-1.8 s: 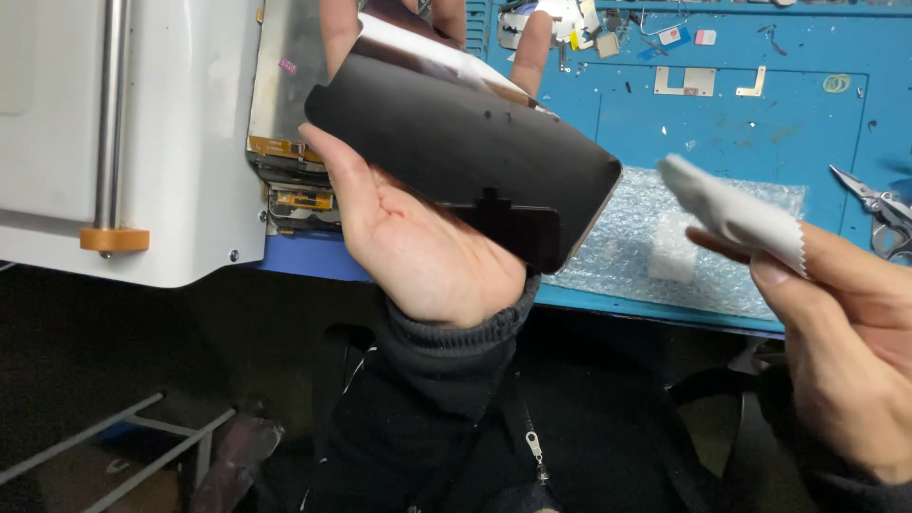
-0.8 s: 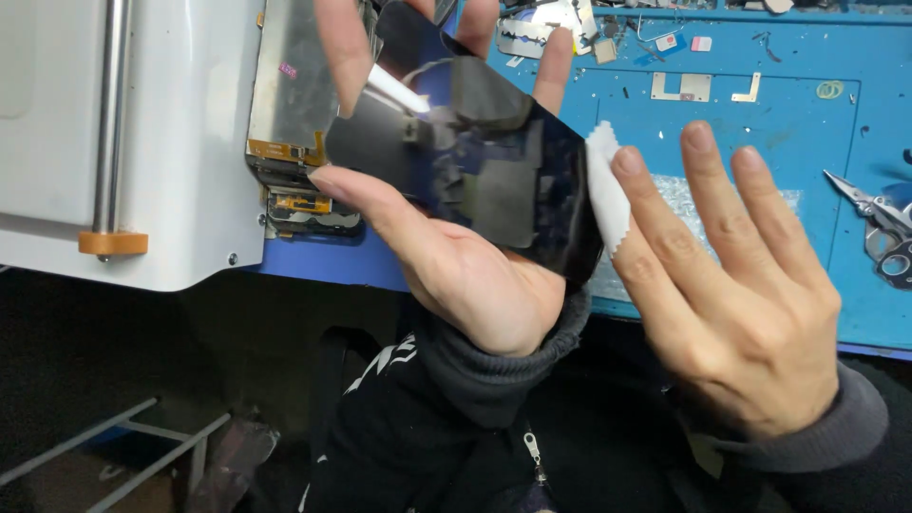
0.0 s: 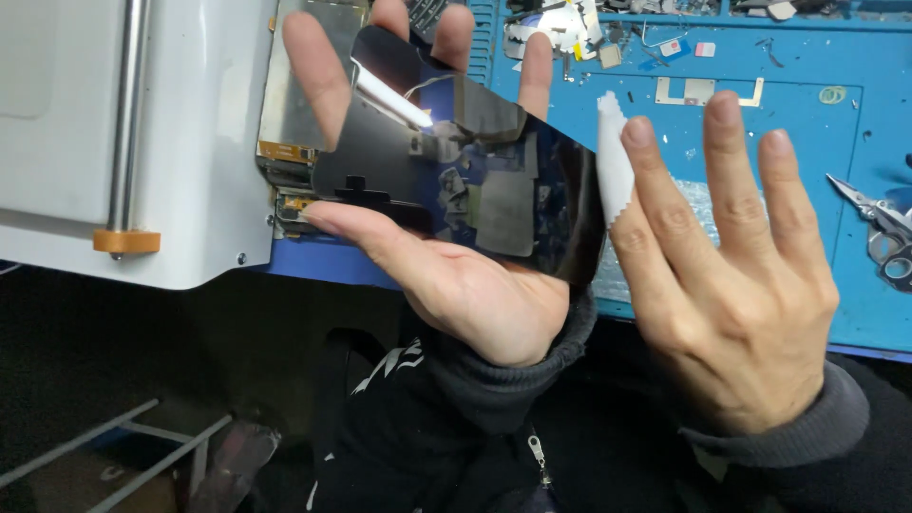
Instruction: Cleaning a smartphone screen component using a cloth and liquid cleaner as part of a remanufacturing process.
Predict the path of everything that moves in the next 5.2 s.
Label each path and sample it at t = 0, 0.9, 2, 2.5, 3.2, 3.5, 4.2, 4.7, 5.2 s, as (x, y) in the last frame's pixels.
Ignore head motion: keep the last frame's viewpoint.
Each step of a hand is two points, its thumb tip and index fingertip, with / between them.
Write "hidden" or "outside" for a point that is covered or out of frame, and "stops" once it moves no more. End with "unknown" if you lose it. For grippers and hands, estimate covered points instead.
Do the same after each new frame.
black smartphone screen panel: (459, 164) (452, 161) (493, 218) (448, 172) (468, 210) (455, 218) (459, 221) (436, 191) (451, 219)
white cleaning cloth: (613, 161) (680, 187) (579, 158) (662, 199) (595, 197) (576, 201) (599, 208) (590, 225) (573, 222)
left hand: (293, 213)/(307, 67) (272, 200)/(300, 46) (346, 338)/(341, 130) (277, 231)/(284, 75) (339, 343)/(283, 121) (362, 358)/(286, 139) (306, 326)/(268, 131) (267, 282)/(259, 133) (321, 291)/(283, 154)
right hand: (636, 227)/(625, 178) (704, 247)/(691, 185) (614, 247)/(614, 191) (679, 272)/(678, 211) (614, 273)/(610, 222) (601, 277)/(594, 225) (633, 280)/(627, 238) (625, 302)/(617, 256) (603, 298)/(590, 242)

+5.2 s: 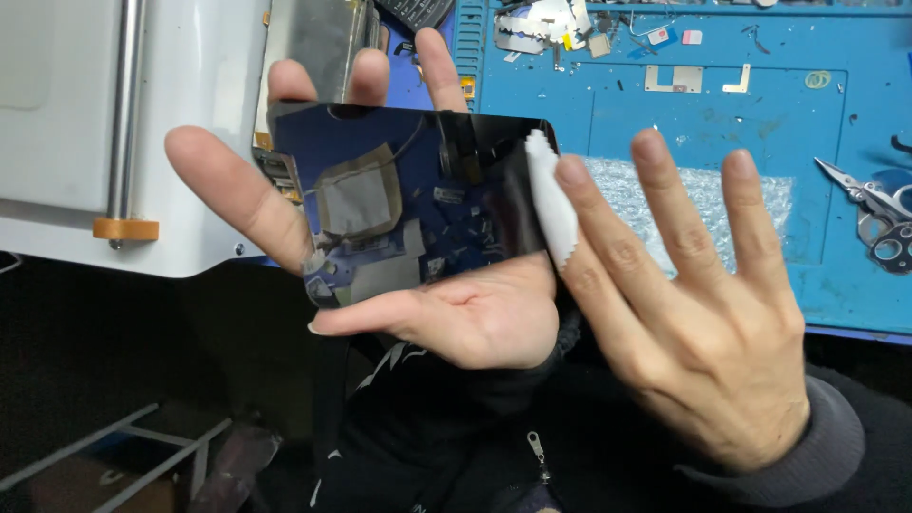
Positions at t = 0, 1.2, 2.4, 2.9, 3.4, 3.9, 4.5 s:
black smartphone screen panel: (420, 197) (400, 162) (426, 181) (414, 191) (443, 181) (416, 162) (392, 152)
white cleaning cloth: (551, 200) (686, 187) (514, 194) (560, 214) (478, 211) (609, 230) (560, 219)
left hand: (283, 268)/(250, 136) (235, 274)/(179, 165) (306, 296)/(250, 187) (291, 279)/(229, 158) (275, 292)/(196, 150) (251, 261)/(186, 136) (211, 230)/(175, 93)
right hand: (583, 276)/(570, 220) (712, 266)/(687, 196) (571, 282)/(551, 231) (592, 305)/(564, 229) (545, 315)/(524, 235) (642, 317)/(614, 223) (606, 292)/(587, 236)

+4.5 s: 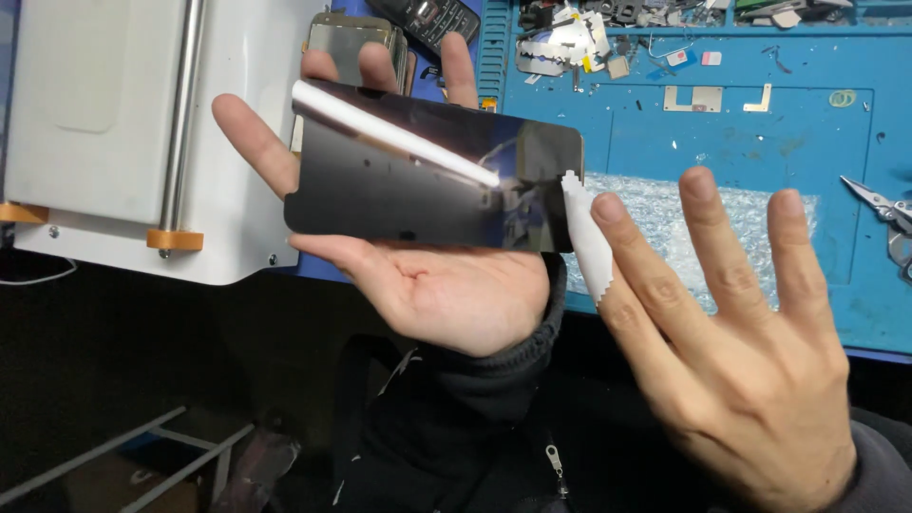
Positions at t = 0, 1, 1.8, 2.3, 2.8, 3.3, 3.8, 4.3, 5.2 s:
black smartphone screen panel: (435, 171) (468, 190) (405, 192) (458, 204) (452, 213) (463, 200) (481, 202) (471, 199) (479, 211)
white cleaning cloth: (587, 238) (478, 244) (607, 259) (450, 257) (530, 221) (449, 239) (471, 228) (465, 218) (532, 207)
left hand: (273, 238)/(242, 115) (328, 256)/(278, 143) (230, 285)/(198, 143) (300, 286)/(252, 148) (339, 312)/(297, 191) (379, 277)/(326, 168) (406, 247)/(337, 151) (391, 290)/(336, 158) (426, 336)/(407, 125)
right hand: (633, 309)/(613, 255) (549, 354)/(509, 256) (657, 335)/(612, 254) (538, 351)/(492, 259) (569, 320)/(526, 233) (518, 330)/(461, 237) (519, 317)/(460, 234) (519, 313)/(468, 217) (548, 282)/(521, 198)

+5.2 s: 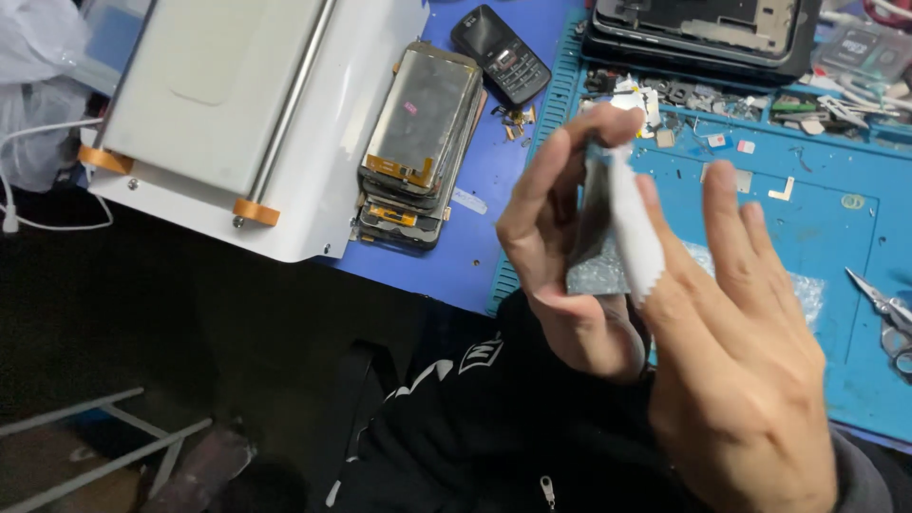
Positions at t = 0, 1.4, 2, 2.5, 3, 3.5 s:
black smartphone screen panel: (600, 221) (624, 217) (595, 209) (601, 191) (619, 223) (623, 234)
left hand: (546, 319)/(532, 139) (591, 310)/(636, 142) (475, 144)/(581, 81) (494, 166)/(581, 110) (554, 280)/(565, 123) (599, 331)/(576, 150)

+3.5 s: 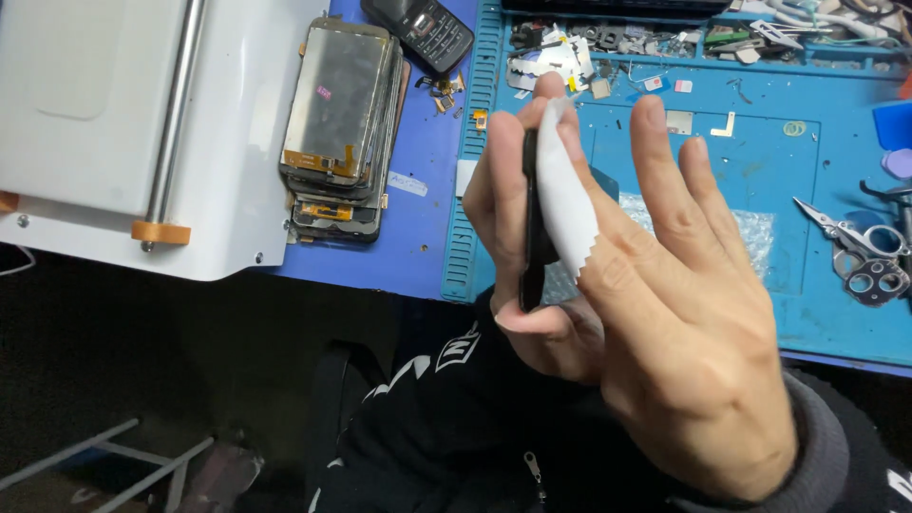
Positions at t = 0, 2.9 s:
black smartphone screen panel: (544, 217) (588, 203)
white cleaning cloth: (564, 192) (879, 257)
left hand: (516, 337)/(494, 124) (448, 149)/(559, 57)
right hand: (521, 301)/(559, 168) outside/(879, 261)

